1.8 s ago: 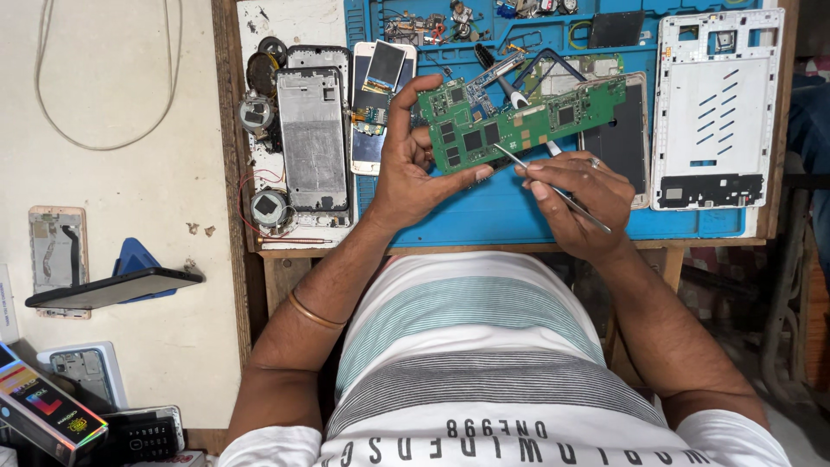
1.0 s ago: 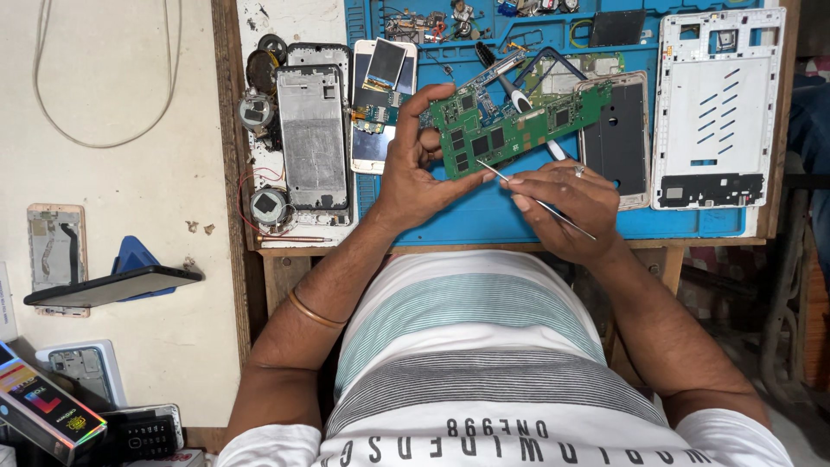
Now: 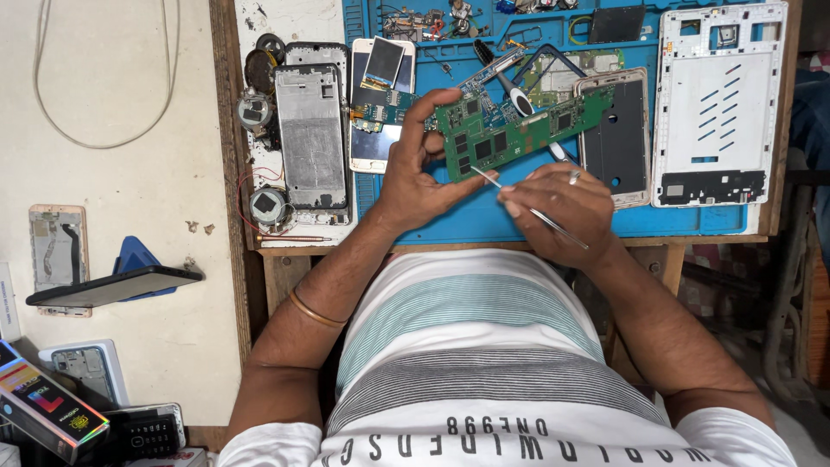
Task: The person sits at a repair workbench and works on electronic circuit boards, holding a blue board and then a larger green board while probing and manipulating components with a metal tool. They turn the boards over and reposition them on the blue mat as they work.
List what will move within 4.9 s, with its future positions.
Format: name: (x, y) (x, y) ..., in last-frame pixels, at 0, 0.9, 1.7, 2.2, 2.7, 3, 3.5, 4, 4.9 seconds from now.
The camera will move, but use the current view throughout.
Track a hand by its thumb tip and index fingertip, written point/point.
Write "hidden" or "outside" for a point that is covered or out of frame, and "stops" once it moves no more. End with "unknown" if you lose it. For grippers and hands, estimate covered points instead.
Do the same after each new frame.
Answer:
green L-shaped circuit board: (521, 135) (525, 162) (529, 146) (514, 148) (489, 140) (491, 142) (512, 137) (517, 163) (511, 177)
metal tweezers: (529, 208) (538, 191) (654, 134) (619, 139) (592, 165) (594, 169) (635, 151) (527, 202) (545, 188)
left hand: (489, 178)/(453, 91) (495, 199)/(482, 101) (486, 183)/(460, 76) (475, 187)/(453, 69) (433, 151)/(431, 55) (432, 152)/(426, 48) (479, 176)/(448, 69) (492, 196)/(482, 98) (498, 211)/(503, 121)
right hand: (507, 200)/(508, 194) (521, 183)/(519, 168) (636, 102)/(617, 100) (596, 124)/(578, 137) (563, 179)/(548, 143) (568, 187)/(552, 142) (617, 149)/(617, 119) (514, 200)/(520, 189) (523, 189)/(527, 180)

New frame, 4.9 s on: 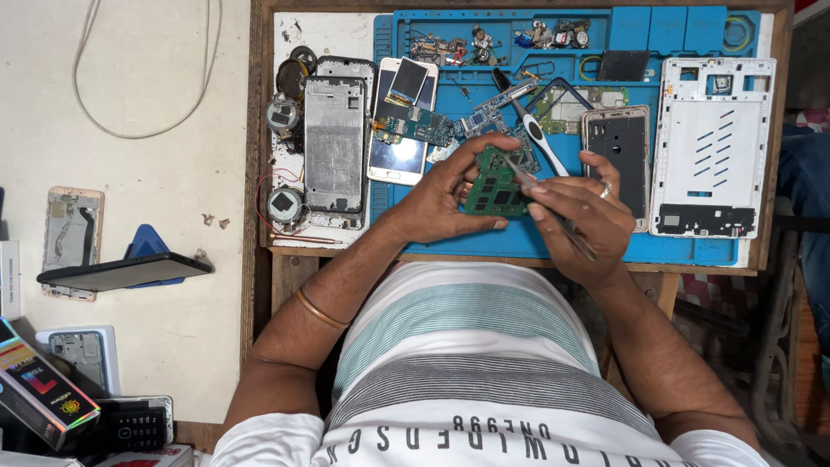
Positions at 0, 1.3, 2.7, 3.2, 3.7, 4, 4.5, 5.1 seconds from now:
green L-shaped circuit board: (519, 195) (514, 161) (506, 172) (505, 170) (516, 165) (519, 162) (522, 140) (499, 153)
metal tweezers: (550, 208) (614, 174) (610, 182) (609, 176) (616, 177) (621, 177) (601, 211) (541, 233)
left hand: (503, 227)/(515, 143) (451, 185)/outside unknown
right hand: (529, 207)/(534, 198) (582, 172)/(572, 174) (572, 178)/(562, 183) (583, 167)/(565, 175) (591, 167)/(574, 173) (595, 167)/(579, 172) (564, 186)/(575, 174) (513, 214)/(523, 200)

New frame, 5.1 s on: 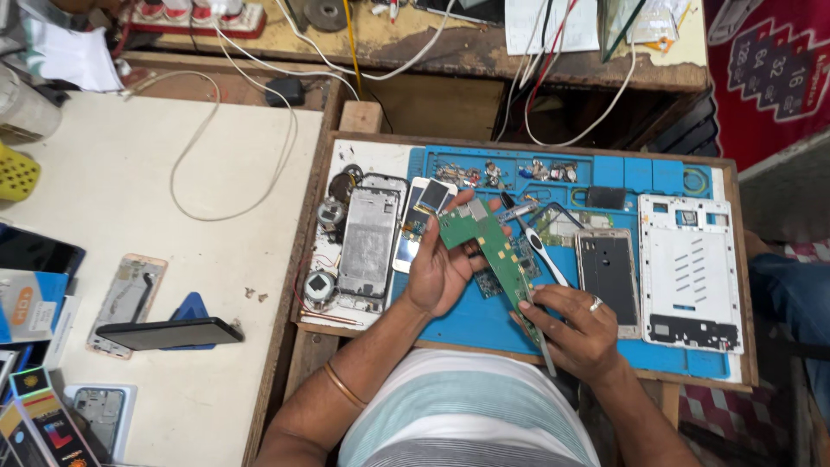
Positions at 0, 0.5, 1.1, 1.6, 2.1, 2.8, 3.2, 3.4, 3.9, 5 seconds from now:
green L-shaped circuit board: (503, 263) (547, 265) (551, 271) (551, 267) (541, 266) (539, 262) stops
metal tweezers: (541, 337) (587, 306) (638, 271) (673, 265) (554, 306) (548, 311) (553, 307) (557, 306) (554, 300) (545, 309)
left hand: (427, 217)/(471, 193) (489, 251)/(484, 205) (518, 297)/(492, 212) (517, 295)/(489, 226) (517, 294)/(492, 229) (514, 290)/(490, 221) (513, 286)/(482, 214) (512, 287)/(479, 212) (514, 289)/(485, 217) (511, 286)/(478, 213)
right hand: (516, 318)/(525, 305) (605, 267)/(599, 272) (615, 260)/(610, 268) (673, 255)/(656, 258) (538, 302)/(539, 287) (529, 305)/(528, 296) (537, 300)/(536, 292) (541, 299)/(540, 290) (540, 298)/(539, 285) (529, 308)/(529, 297)

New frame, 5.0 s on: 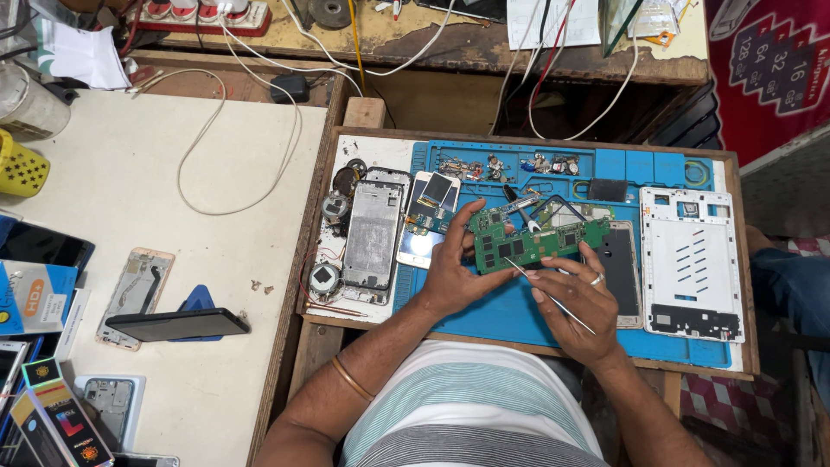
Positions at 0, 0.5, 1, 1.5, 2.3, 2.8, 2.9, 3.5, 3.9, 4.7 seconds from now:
green L-shaped circuit board: (539, 244) (542, 243) (541, 247) (541, 250) (541, 251) (538, 242) (540, 242) (555, 260) (554, 263) (528, 268)
metal tweezers: (549, 296) (544, 298) (548, 296) (557, 291) (568, 289) (556, 294) (561, 295) (641, 273) (653, 285) (627, 287)
left hand: (514, 274)/(482, 202) (514, 274)/(484, 204) (517, 277)/(493, 211) (518, 278)/(503, 225) (519, 278)/(503, 225) (515, 273)/(486, 209) (514, 273)/(481, 204) (513, 281)/(490, 204) (514, 284)/(492, 200) (439, 205)/(494, 213)
right hand: (532, 294)/(532, 284) (527, 296)/(526, 286) (531, 292)/(529, 281) (544, 286)/(539, 276) (552, 280)/(550, 271) (542, 287)/(538, 278) (550, 287)/(544, 280) (644, 251)/(618, 248) (658, 257)/(609, 273) (612, 257)/(580, 272)

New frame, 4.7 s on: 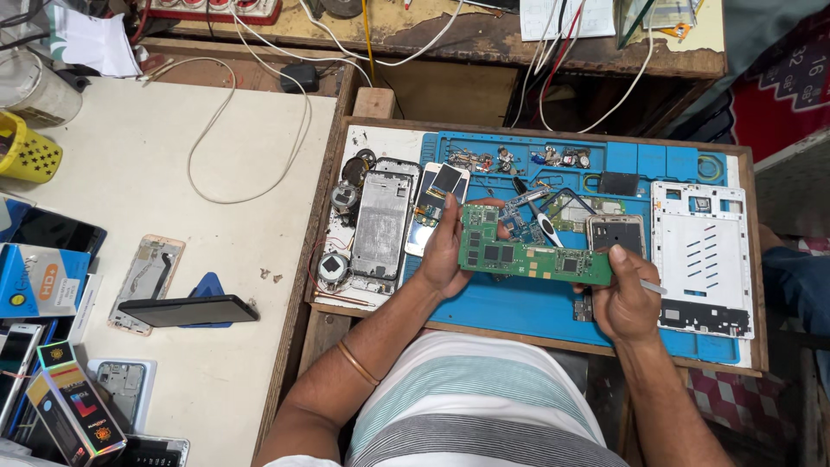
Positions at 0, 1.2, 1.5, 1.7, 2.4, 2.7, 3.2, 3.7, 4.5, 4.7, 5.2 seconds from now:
green L-shaped circuit board: (536, 261) (528, 248) (528, 249) (529, 248) (531, 247) (529, 248) (538, 242) (543, 242) (531, 243) stops
metal tweezers: (635, 282) (638, 275) (636, 274) (637, 276) (640, 274) (639, 275) (645, 271) (649, 272) (638, 272) stops
left hand: (448, 196)/(503, 205) (436, 196)/(494, 224) (436, 196)/(493, 226) (436, 197)/(492, 226) (441, 196)/(498, 223) (441, 194)/(490, 225) (453, 194)/(492, 212) (458, 199)/(494, 217) (450, 197)/(498, 199) (451, 196)/(498, 198) (449, 201)/(501, 205)
right hand: (621, 251)/(588, 266) (628, 248)/(594, 256) (627, 249)/(596, 257) (627, 248)/(598, 255) (629, 247)/(600, 256) (628, 250)/(597, 257) (637, 245)/(606, 246) (642, 245)/(612, 242) (627, 248)/(597, 255) stops

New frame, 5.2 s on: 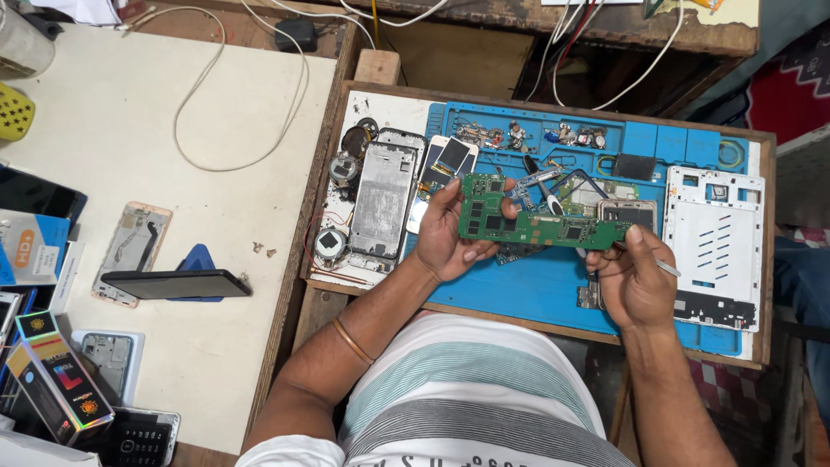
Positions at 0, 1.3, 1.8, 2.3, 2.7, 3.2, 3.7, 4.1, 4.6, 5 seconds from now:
green L-shaped circuit board: (538, 228) (517, 233) (528, 234) (557, 218) (549, 218) (546, 234) (530, 218) (534, 226) (539, 243) (541, 242)
metal tweezers: (647, 259) (609, 285) (617, 278) (669, 266) (659, 267) (658, 264) (631, 266) (580, 278) (564, 285) (567, 281)
left hand: (455, 179)/(510, 186) (460, 192)/(495, 170) (471, 189)/(493, 177) (497, 195)/(504, 200) (488, 191)/(502, 194) (520, 256)/(530, 202) (527, 247)/(527, 202) (531, 254)/(533, 209) (534, 268)/(544, 226) (535, 269)/(546, 226)
right hand: (639, 231)/(609, 239) (587, 314)/(586, 290) (599, 298)/(591, 277) (656, 237)/(635, 246) (644, 239)/(622, 248) (641, 234)/(616, 242) (613, 259)/(616, 240) (563, 275)/(567, 257) (545, 280)/(550, 269) (549, 276)/(551, 266)

